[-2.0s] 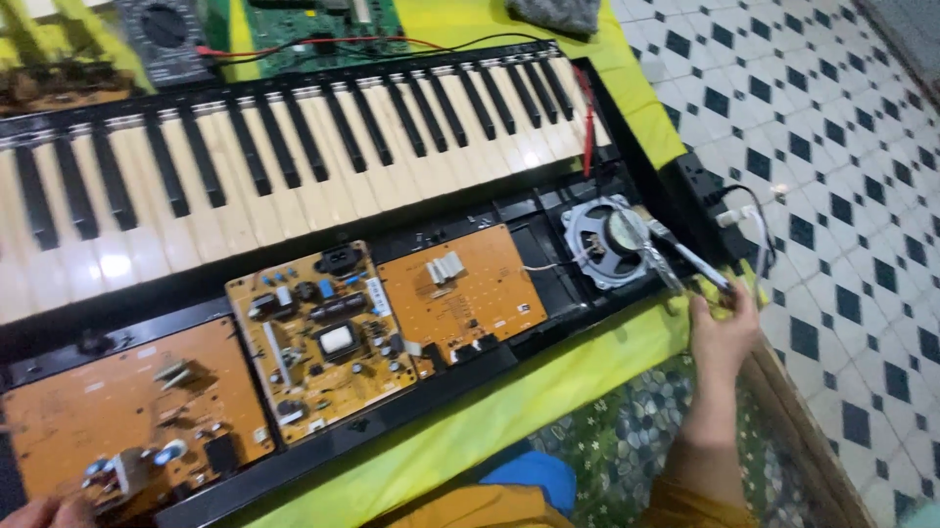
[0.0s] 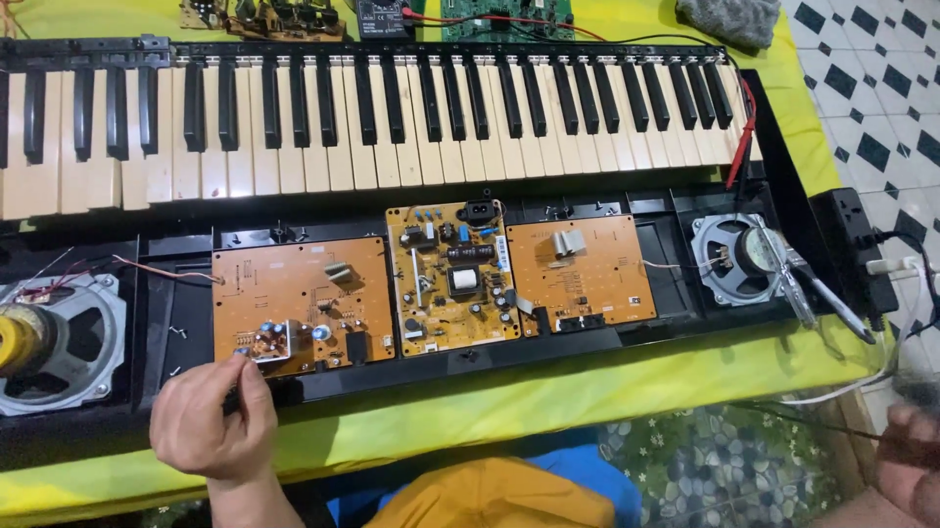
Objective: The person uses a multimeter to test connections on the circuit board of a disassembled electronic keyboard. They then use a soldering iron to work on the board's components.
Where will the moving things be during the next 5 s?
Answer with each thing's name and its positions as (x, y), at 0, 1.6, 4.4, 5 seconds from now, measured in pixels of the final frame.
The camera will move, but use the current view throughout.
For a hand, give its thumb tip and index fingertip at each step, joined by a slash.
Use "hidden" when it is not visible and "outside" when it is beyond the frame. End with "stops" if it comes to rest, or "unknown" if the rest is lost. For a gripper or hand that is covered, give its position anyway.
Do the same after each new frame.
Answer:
grey and white soldering iron: (831, 299) (596, 436) hidden (412, 261)
yellow spool of solder wire: (18, 342) (18, 342) outside (239, 354)
left hand: (242, 356)/(242, 358) (486, 494)/(480, 487) outside (209, 362)/(185, 347)
right hand: (936, 477)/outside (527, 500)/(542, 421) (554, 65)/(534, 39) (290, 304)/(268, 258)

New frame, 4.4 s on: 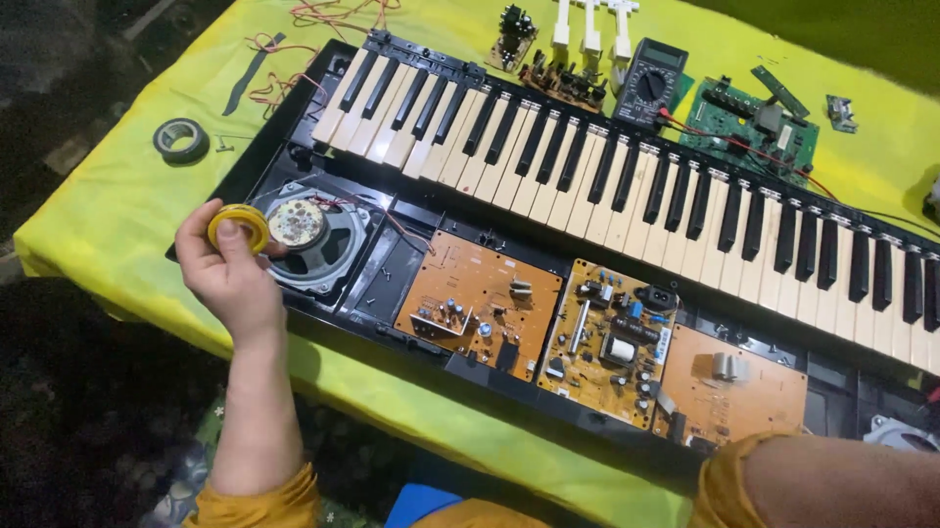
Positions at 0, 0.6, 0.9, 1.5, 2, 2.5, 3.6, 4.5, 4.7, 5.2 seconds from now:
grey and white soldering iron: hidden (569, 308) (578, 308) (604, 301) (606, 289) (584, 309) (557, 310) (531, 323) stops
yellow spool of solder wire: (238, 230) (441, 311) (459, 318) (461, 320) (443, 324) (402, 328) (374, 274) (376, 298) (382, 300) (385, 301)
left hand: (225, 224)/(217, 207) (435, 305)/(424, 286) (457, 313)/(446, 294) (462, 319)/(454, 296) (436, 321)/(428, 296) (404, 326)/(396, 302) (359, 267)/(368, 248) (376, 294)/(383, 279) (382, 297)/(393, 283) (384, 298)/(395, 286)
right hand: (889, 217)/(867, 189) (507, 294)/(505, 252) (510, 296)/(520, 250) (528, 286)/(560, 244) (523, 290)/(563, 236) (499, 315)/(522, 267) (499, 300)/(510, 269) (479, 309)/(476, 286) stops

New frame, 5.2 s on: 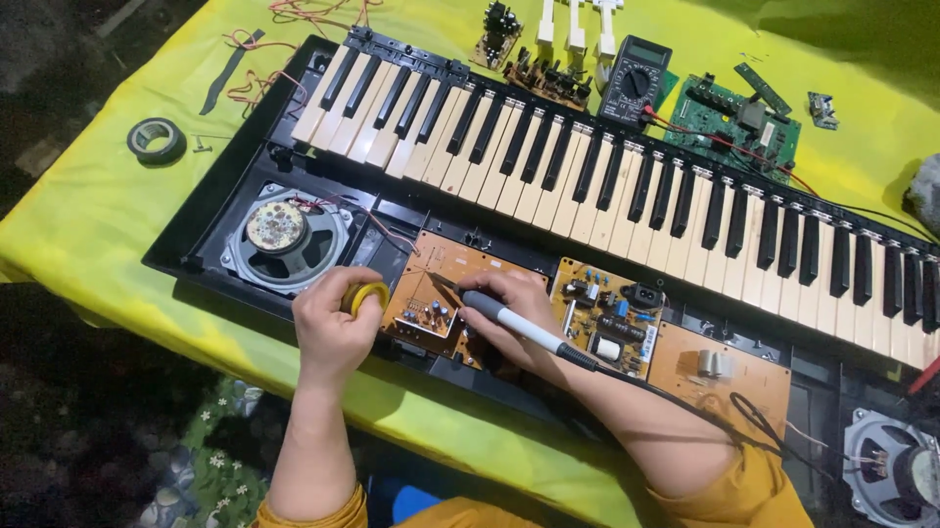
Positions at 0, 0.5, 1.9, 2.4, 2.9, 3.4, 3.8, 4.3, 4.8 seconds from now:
grey and white soldering iron: (514, 320) (512, 317) (517, 308) (515, 309) (516, 299) (515, 298) (517, 299) stops
yellow spool of solder wire: (367, 298) (359, 297) (379, 287) (377, 288) (385, 280) (385, 282) stops
left hand: (368, 295)/(379, 282) (359, 294)/(370, 281) (379, 283)/(385, 271) (377, 286)/(384, 272) (385, 279)/(389, 261) (385, 280)/(387, 263) stops
right hand: (461, 309)/(457, 283) (460, 306)/(457, 280) (471, 296)/(467, 270) (471, 296)/(465, 272) (476, 287)/(472, 260) stops

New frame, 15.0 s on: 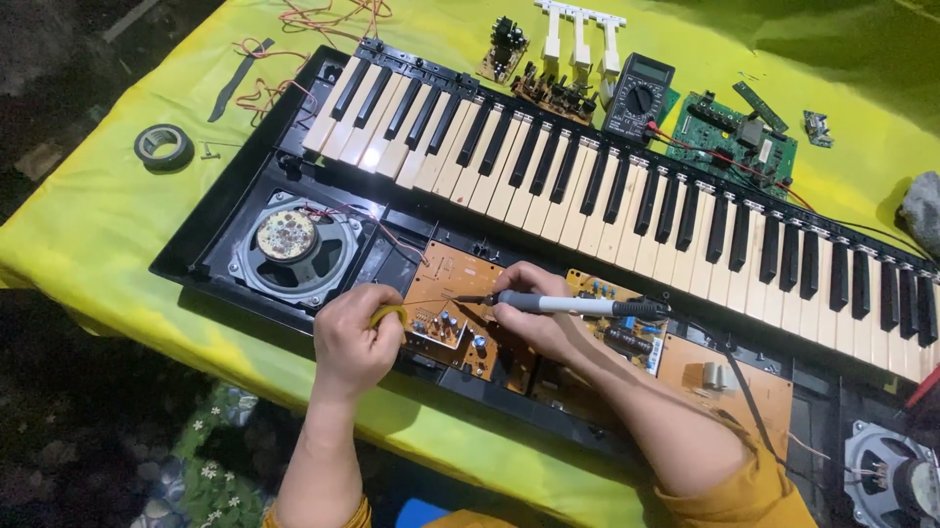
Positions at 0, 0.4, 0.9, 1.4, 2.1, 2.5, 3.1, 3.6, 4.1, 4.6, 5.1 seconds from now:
grey and white soldering iron: (549, 304) (549, 304) (538, 306) (534, 284) (519, 260) (518, 261) (514, 273) (514, 277) (509, 281) (518, 276) (526, 269)
yellow spool of solder wire: (388, 317) (390, 315) (348, 328) (362, 317) (362, 319) (363, 321) (350, 321) (350, 322) (347, 322) (356, 323) (360, 325)
left hand: (388, 312)/(402, 309) (390, 312)/(402, 310) (350, 319)/(364, 315) (359, 317)/(373, 309) (357, 319)/(374, 311) (360, 320)/(376, 310) (346, 318)/(361, 307) (343, 318)/(357, 307) (342, 319)/(357, 309) (352, 320)/(367, 312) (356, 322)/(374, 315)
right hand: (497, 309)/(492, 290) (498, 307)/(492, 289) (482, 308)/(479, 297) (478, 296)/(474, 292) (467, 289)/(469, 291) (466, 289)/(467, 290) (460, 290)/(458, 286) (455, 293)/(454, 287) (452, 297)/(452, 291) (463, 297)/(463, 293) (470, 294)/(469, 290)

